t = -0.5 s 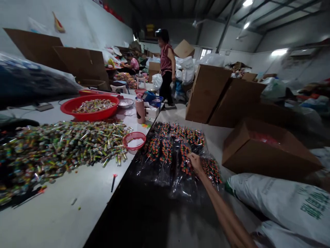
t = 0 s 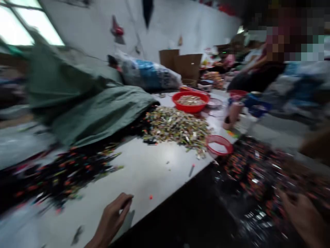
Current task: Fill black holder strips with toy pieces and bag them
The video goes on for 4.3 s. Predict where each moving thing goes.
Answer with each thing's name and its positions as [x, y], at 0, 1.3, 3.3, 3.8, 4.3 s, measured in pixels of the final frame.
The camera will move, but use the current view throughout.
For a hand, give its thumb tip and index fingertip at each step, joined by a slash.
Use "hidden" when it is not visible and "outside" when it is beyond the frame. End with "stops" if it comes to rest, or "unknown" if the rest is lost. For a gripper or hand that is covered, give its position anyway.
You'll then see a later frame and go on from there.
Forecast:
black toy gun with orange tip: hidden [139, 133] [123, 166] [137, 159] [133, 160]
left hand: [128, 206]/[130, 203] [117, 166]/[118, 164] outside unknown
right hand: [248, 180]/[244, 186] [138, 146]/[136, 146] [131, 178]/[133, 180] [139, 174]/[140, 176] [136, 175]/[138, 177]

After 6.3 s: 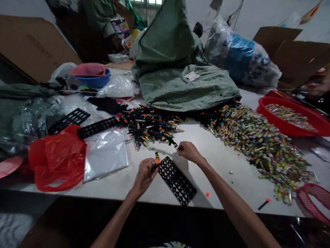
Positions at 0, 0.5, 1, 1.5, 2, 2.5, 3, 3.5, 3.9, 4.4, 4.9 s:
black perforated holder strip: [176, 180] [177, 187] [178, 181] [180, 179] [179, 183] [180, 180] [178, 181] [182, 182] [181, 181] [180, 184] [178, 183]
black toy gun with orange tip: [171, 142] [168, 160] [164, 162] hidden hidden hidden hidden hidden hidden hidden hidden
black toy gun with orange tip: hidden hidden [162, 145] [171, 150] [165, 156] hidden hidden hidden hidden hidden hidden
black toy gun with orange tip: hidden hidden hidden [184, 140] [184, 140] [183, 142] [173, 165] hidden hidden hidden hidden
black toy gun with orange tip: hidden hidden hidden hidden hidden hidden hidden [177, 133] [179, 147] [165, 160] hidden
left hand: [156, 170]/[158, 165] [154, 172]/[158, 169] [151, 166]/[153, 158] [162, 158]/[167, 153] [166, 158]/[171, 148] [164, 160]/[171, 150] [165, 161]/[170, 149] [168, 161]/[172, 150] [167, 163]/[170, 149] [170, 163]/[172, 148] [165, 162]/[169, 162]
right hand: [179, 154]/[178, 154] [161, 173]/[158, 172] [168, 155]/[166, 153] [171, 173]/[172, 169] [162, 163]/[160, 161] [179, 157]/[177, 154] [166, 176]/[161, 174] [179, 146]/[177, 146] [165, 162]/[166, 160] [165, 170]/[164, 169] [173, 137]/[172, 136]

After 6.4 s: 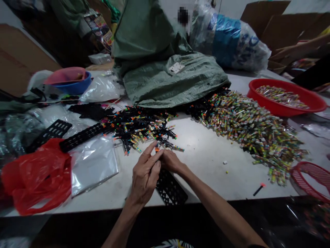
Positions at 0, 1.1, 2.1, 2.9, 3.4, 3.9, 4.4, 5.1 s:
black perforated holder strip: [169, 185] [170, 185] [172, 185] [170, 184] [170, 179] [172, 177] [170, 173] [168, 174]
black toy gun with orange tip: hidden hidden [170, 131] [170, 131] [170, 131] [177, 137] [167, 166] hidden
left hand: [155, 165]/[162, 152] [157, 168]/[157, 151] [157, 165]/[161, 152] [156, 164]/[160, 149] [154, 158]/[158, 146] [155, 159]/[158, 147] [155, 160]/[157, 147] [153, 160]/[154, 145]
right hand: [159, 164]/[157, 160] [165, 154]/[162, 150] [159, 169]/[158, 164] [156, 165]/[155, 162] [177, 131]/[172, 129] [185, 148]/[184, 147] [157, 183]/[158, 181] [167, 131]/[168, 132]

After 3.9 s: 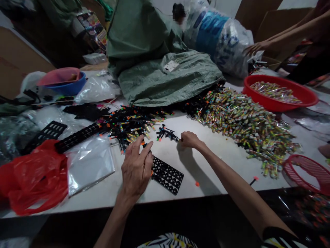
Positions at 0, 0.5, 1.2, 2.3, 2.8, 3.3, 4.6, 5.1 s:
black perforated holder strip: [165, 174] [163, 171] [161, 172] [162, 172] [165, 171] [157, 172] stops
black toy gun with orange tip: [170, 135] [161, 164] hidden hidden hidden hidden hidden hidden
left hand: [148, 157]/[152, 145] [148, 158]/[151, 146] [146, 159]/[147, 144] [147, 158]/[147, 143] [147, 159]/[148, 143] [138, 163]/[141, 148] [140, 162]/[143, 147] [135, 173]/[136, 154]
right hand: [181, 146]/[180, 145] [153, 182]/[153, 180] [163, 130]/[163, 131] [161, 147]/[160, 145] [152, 160]/[152, 160] [143, 139]/[143, 135] unknown

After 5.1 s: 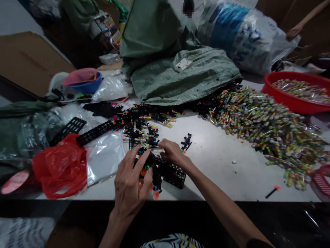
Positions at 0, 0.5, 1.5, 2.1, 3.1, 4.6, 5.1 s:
black toy gun with blue and orange tips: [187, 143] [184, 127] [203, 140] stops
left hand: [149, 170]/[150, 153] [155, 158]/[157, 144] [157, 165]/[158, 147] [161, 166]/[162, 165] [158, 168]/[164, 151] [161, 169]/[163, 152] [164, 168]/[163, 150]
right hand: [158, 161]/[155, 157] [185, 137]/[179, 132] [162, 172]/[161, 171] [172, 149]/[170, 145] [164, 133]/[162, 129] [165, 182]/[163, 177] [178, 143]/[179, 141]

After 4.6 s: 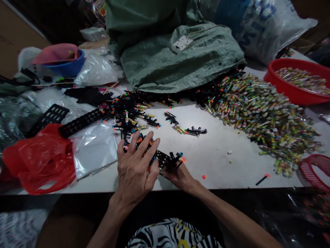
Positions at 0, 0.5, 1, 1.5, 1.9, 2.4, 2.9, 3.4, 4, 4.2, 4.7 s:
black perforated holder strip: [160, 160] [166, 170] [167, 169] [166, 169] [164, 170] [162, 171] [164, 165] stops
black toy gun with green and orange tips: [173, 121] [174, 120] [186, 145] [171, 156] [160, 175] hidden hidden hidden hidden hidden hidden
black toy gun with blue and orange tips: hidden hidden hidden hidden hidden hidden [172, 124] [176, 133] [163, 137] [158, 143] hidden
left hand: [155, 163]/[158, 144] [159, 161]/[158, 142] [158, 162]/[158, 142] [158, 163]/[159, 142] [155, 162]/[158, 144] [151, 162]/[155, 145] [153, 153]/[156, 137] stops
right hand: [160, 174]/[158, 168] [174, 134]/[175, 132] [173, 157]/[175, 153] [158, 166]/[158, 164] [147, 133]/[142, 125] [158, 129]/[154, 118] [180, 130]/[178, 130] [161, 150]/[162, 146] [157, 152]/[156, 151] [158, 143]/[156, 140] [169, 137]/[168, 138]

